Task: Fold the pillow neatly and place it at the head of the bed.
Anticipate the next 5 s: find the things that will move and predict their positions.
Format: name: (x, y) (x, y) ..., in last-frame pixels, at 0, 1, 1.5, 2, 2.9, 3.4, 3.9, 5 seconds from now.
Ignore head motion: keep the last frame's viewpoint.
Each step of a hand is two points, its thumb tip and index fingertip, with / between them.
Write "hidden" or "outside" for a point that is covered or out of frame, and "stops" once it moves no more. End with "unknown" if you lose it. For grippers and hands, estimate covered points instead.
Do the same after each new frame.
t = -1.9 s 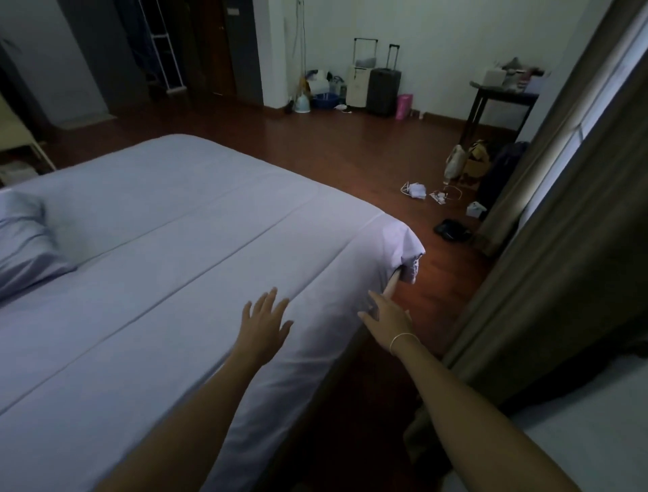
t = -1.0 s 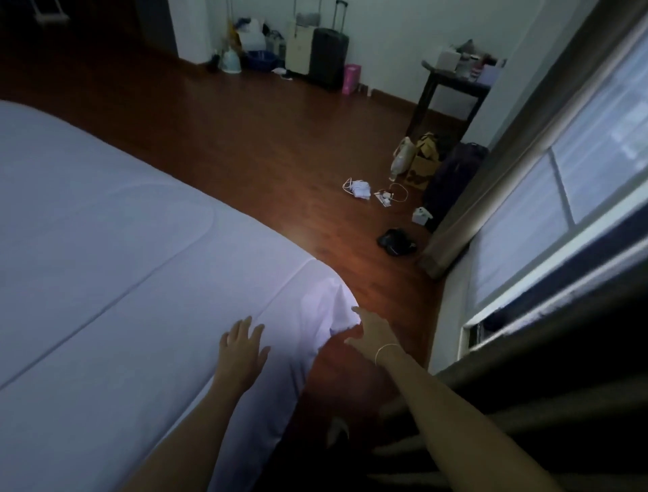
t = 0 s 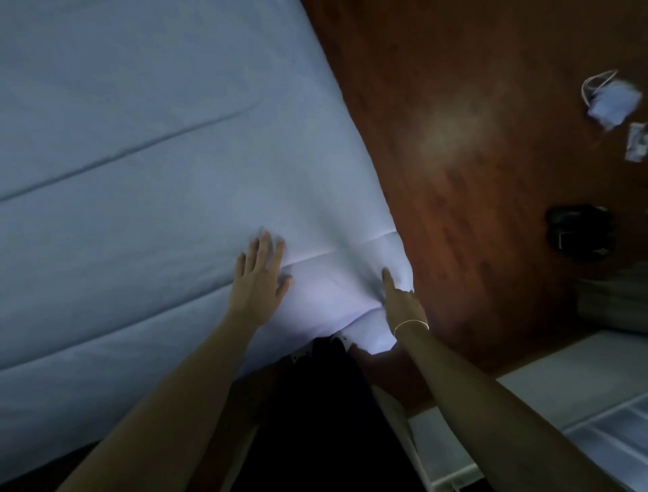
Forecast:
left hand: (288, 276)/(277, 245) (263, 300)/(234, 268) (225, 272)/(208, 244) (217, 385)/(213, 344) (248, 166)/(218, 125) (392, 74)/(348, 38) outside outside
right hand: (394, 306)/(389, 267) (319, 251)/(334, 210) (322, 280)/(320, 241) (352, 252)/(370, 219) (361, 144)/(378, 77) (496, 34)/outside outside outside

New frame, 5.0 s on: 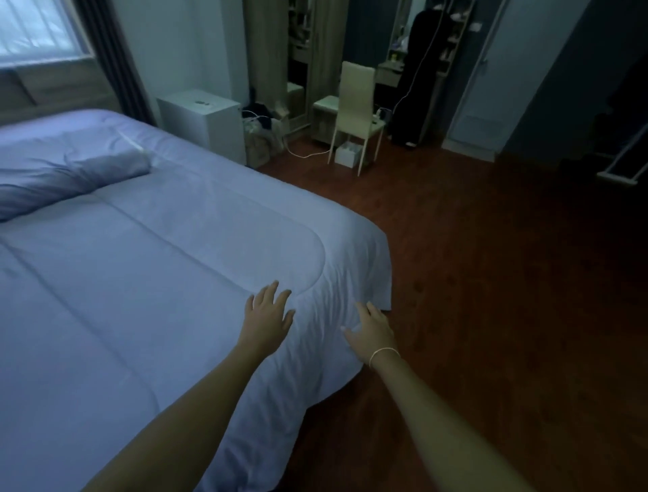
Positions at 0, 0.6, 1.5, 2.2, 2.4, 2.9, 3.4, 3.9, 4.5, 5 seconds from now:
left hand: (291, 310)/(286, 291) (320, 226)/(311, 218) (324, 250)/(306, 252) (303, 233)/(288, 230) (311, 241)/(296, 239) (324, 239)/(309, 237) (320, 243)/(302, 242) (333, 246)/(317, 241) (322, 207)/(311, 201) (326, 174)/(314, 168)
right hand: (342, 326)/(357, 299) (373, 229)/(375, 210) (338, 217)/(336, 212) (343, 252)/(330, 248) (358, 247)/(345, 244) (346, 209)/(347, 215) (348, 213)/(351, 220) (334, 219)/(329, 211) (353, 196)/(346, 186) (352, 168)/(344, 156)

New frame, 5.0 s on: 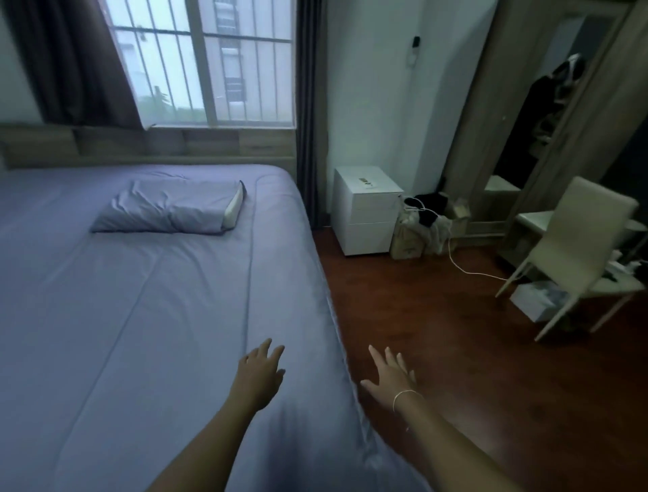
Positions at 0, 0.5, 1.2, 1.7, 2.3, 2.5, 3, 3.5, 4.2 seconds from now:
left hand: (285, 365)/(282, 340) (373, 341)/(359, 322) (377, 231)/(352, 226) (350, 185)/(334, 180) (311, 163)/(299, 161) (297, 157)/(286, 156) (264, 174)/(254, 175) (273, 182)/(262, 185) (273, 177)/(268, 176)
right hand: (362, 378)/(371, 344) (425, 341)/(422, 316) (404, 237)/(397, 226) (378, 192)/(372, 185) (330, 165)/(325, 158) (317, 159)/(311, 153) (273, 174)/(265, 172) (274, 173)/(270, 171) (292, 179)/(292, 181)

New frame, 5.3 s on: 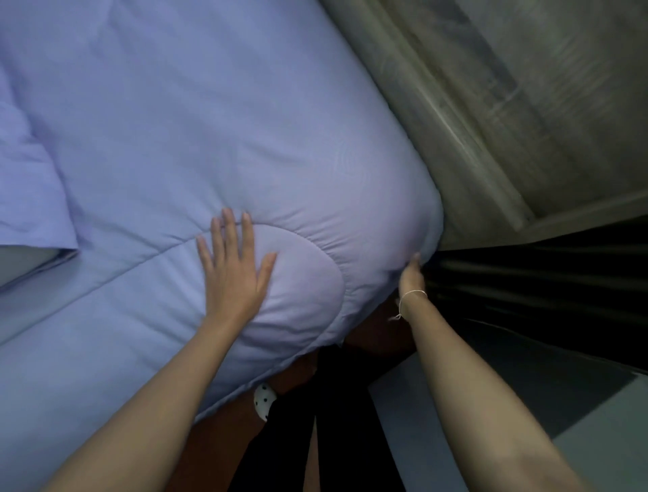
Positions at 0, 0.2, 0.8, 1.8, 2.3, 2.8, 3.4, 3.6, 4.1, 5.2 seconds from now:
left hand: (270, 253)/(240, 219) (261, 261)/(231, 224) (175, 365)/(156, 320) outside outside outside outside outside outside outside
right hand: (415, 252)/(407, 263) (400, 233)/(429, 222) (297, 292)/(317, 239) (10, 248)/outside (58, 276)/(17, 208) (85, 278)/(71, 255) (117, 306)/(118, 298) (153, 347)/(134, 356) outside outside

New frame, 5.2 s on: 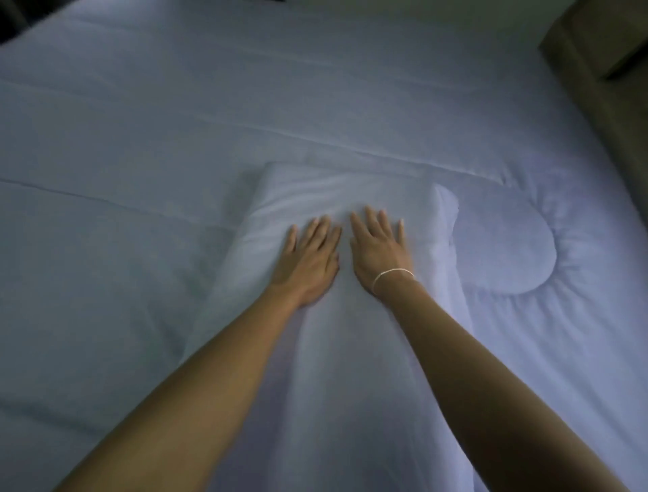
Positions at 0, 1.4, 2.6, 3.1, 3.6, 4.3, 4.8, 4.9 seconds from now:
left hand: (335, 252)/(334, 224) (270, 456)/(269, 386) (244, 301)/(227, 293) (263, 313)/(247, 292) (464, 383)/(421, 349) outside outside outside
right hand: (357, 237)/(358, 210) (337, 420)/(368, 364) (410, 358)/(458, 337) (413, 385)/(429, 352) outside outside outside unknown

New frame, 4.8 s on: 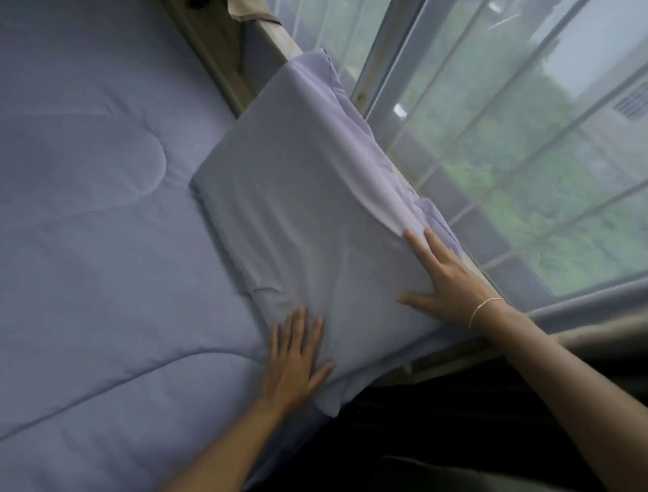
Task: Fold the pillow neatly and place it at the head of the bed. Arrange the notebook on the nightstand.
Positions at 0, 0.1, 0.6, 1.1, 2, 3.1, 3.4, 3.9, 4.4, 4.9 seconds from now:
left hand: (332, 360)/(316, 320) (339, 373)/(324, 341) (334, 383)/(330, 381) (290, 300)/(265, 272) (304, 343)/(294, 290) outside outside outside outside outside
right hand: (400, 298)/(410, 229) (428, 327)/(427, 248) (495, 338)/(467, 286) (382, 253)/(390, 208) (386, 430)/(420, 377) outside outside outside outside outside

